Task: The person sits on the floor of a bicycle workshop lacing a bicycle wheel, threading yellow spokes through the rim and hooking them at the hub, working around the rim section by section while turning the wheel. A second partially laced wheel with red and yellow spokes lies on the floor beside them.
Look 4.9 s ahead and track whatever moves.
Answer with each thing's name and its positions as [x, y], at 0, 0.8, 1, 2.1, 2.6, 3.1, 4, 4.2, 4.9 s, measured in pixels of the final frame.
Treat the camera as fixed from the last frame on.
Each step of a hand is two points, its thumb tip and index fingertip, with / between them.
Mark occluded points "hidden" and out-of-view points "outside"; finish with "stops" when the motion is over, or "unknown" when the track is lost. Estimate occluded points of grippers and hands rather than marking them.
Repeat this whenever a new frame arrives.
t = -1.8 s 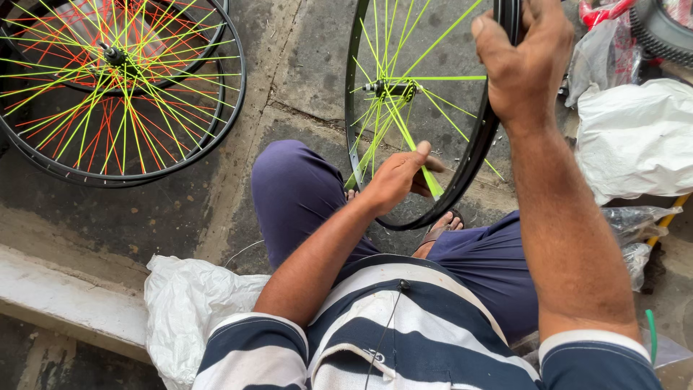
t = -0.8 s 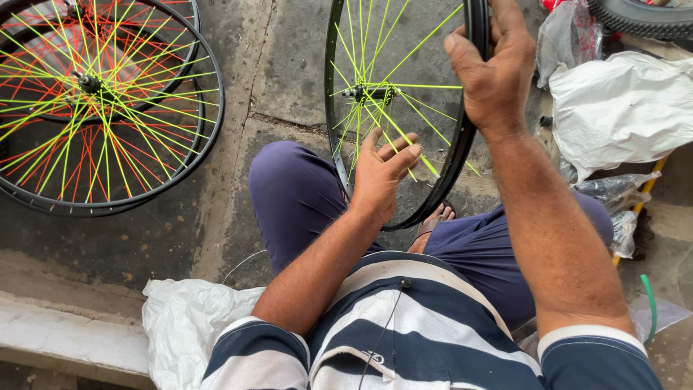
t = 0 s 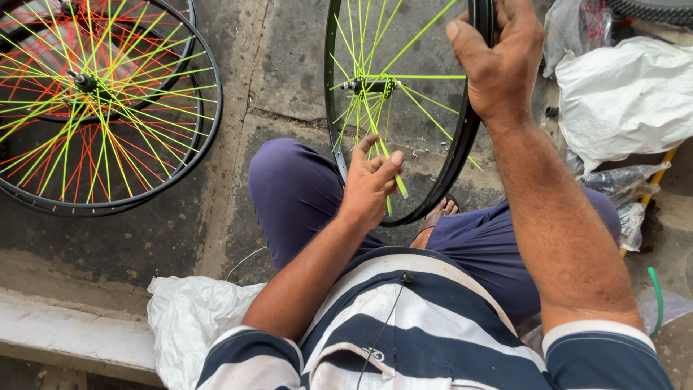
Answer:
black bicycle wheel with loose yellow spokes: [394, 85] [388, 78] [382, 74] [384, 60] [380, 71] [379, 71] [379, 73] [380, 59] [378, 60]
left hand: [397, 156]/[380, 137] [421, 141]/[418, 133] [402, 140]/[404, 134] [417, 118]/[417, 110] [425, 109]/[422, 104] [425, 109]/[425, 103] [398, 131]/[397, 114] [399, 127]/[402, 117] [408, 134]/[407, 118]
right hand: [455, 29]/[469, 22] [436, 15]/[444, 26] [518, 20]/[513, 33] [405, 157]/[411, 157] [473, 142]/[477, 128] [449, 121]/[450, 108] [526, 97]/[534, 91] [459, 144]/[464, 137] [437, 150]/[442, 145]

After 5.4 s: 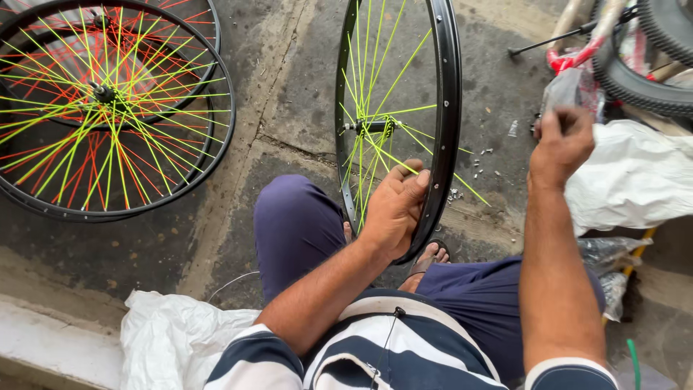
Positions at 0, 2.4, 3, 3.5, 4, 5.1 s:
left hand: [421, 175]/[420, 160] [426, 200]/[430, 191] [422, 183]/[431, 175] [412, 193]/[422, 176] [414, 185]/[421, 170] [421, 178]/[426, 163]
right hand: [551, 106]/[558, 105] [473, 73]/[482, 77] [435, 212]/[439, 203] [428, 206]/[434, 198] [428, 216]/[435, 201] [416, 117]/[460, 75]

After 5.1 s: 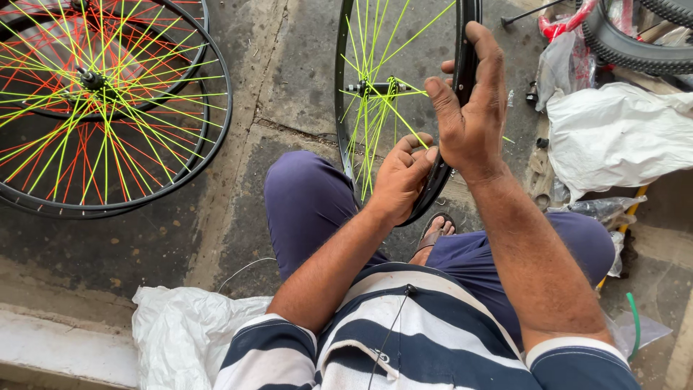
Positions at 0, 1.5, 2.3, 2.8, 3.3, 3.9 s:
black bicycle wheel with loose yellow spokes: [395, 89] [394, 81] [391, 76] [386, 75] stops
left hand: [431, 148]/[433, 133] [436, 137]/[438, 122] [373, 115]/[358, 107] [440, 207]/[425, 179] [436, 192]/[416, 178] [444, 191]/[423, 179]
right hand: [429, 82]/[472, 35] [423, 69]/[465, 18] [412, 54]/[451, 6] [488, 20]/[454, 3] [407, 87]/[407, 93] [395, 35]/[399, 22]

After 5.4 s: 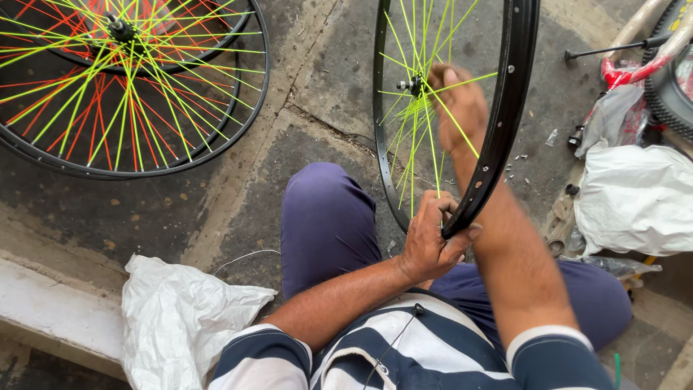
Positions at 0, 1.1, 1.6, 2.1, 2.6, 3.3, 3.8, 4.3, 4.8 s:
black bicycle wheel with loose yellow spokes: [442, 87] [429, 80] [426, 79] [431, 95] [450, 103] [451, 108] [463, 103] [457, 99] [449, 124]
left hand: [478, 231]/[457, 209] [475, 217]/[459, 187] [474, 208]/[463, 180] [450, 183]/[464, 138] [467, 136]/[480, 127] [460, 158]/[470, 151] [437, 164]/[441, 154] [460, 177]/[470, 169] [484, 166]/[494, 162]
right hand: [449, 72]/[441, 59] [418, 153]/[415, 142] [451, 149]/[432, 133] [451, 196]/[462, 176] [452, 210]/[469, 174] [449, 221]/[459, 183] [469, 180]/[470, 178] [452, 190]/[453, 185] [546, 186]/[550, 179]

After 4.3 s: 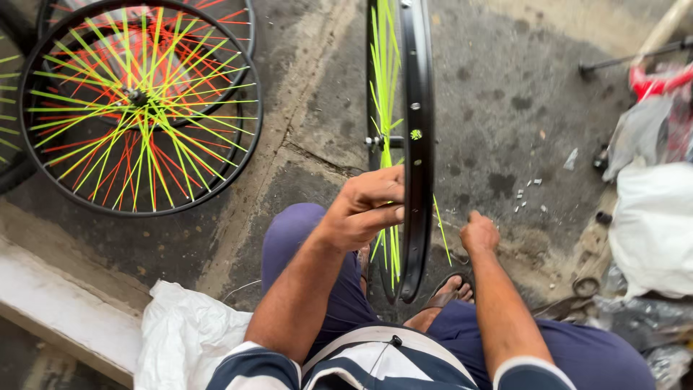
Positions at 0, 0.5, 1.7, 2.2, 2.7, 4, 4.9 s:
black bicycle wheel with loose yellow spokes: [396, 141] [396, 164] [383, 172] [397, 167] [397, 150] [398, 158] [426, 198]
left hand: [405, 219]/[416, 211] [435, 206]/[447, 202] [430, 192]/[442, 177] [384, 195]/[403, 171] [367, 227]/[377, 221] [426, 165]/[450, 149] [455, 261]/[475, 254]
right hand: [466, 217]/[468, 212] [495, 230]/[497, 222] [432, 212]/[429, 198] [524, 172]/[532, 161] [482, 220]/[484, 213] [460, 287]/[453, 280] [487, 315]/[481, 303]

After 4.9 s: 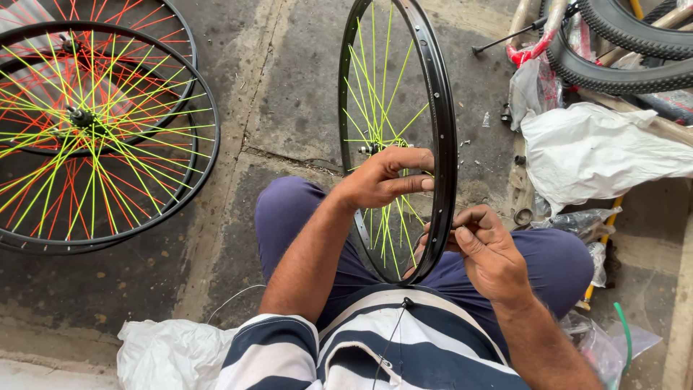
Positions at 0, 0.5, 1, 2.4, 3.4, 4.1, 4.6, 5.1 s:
right hand: [465, 231]/[457, 223] [462, 233]/[456, 226] [473, 203]/[469, 189] [445, 184]/[445, 170] [447, 188]/[450, 175] [449, 186]/[451, 172] [446, 183]/[450, 174] [466, 163]/[470, 139]

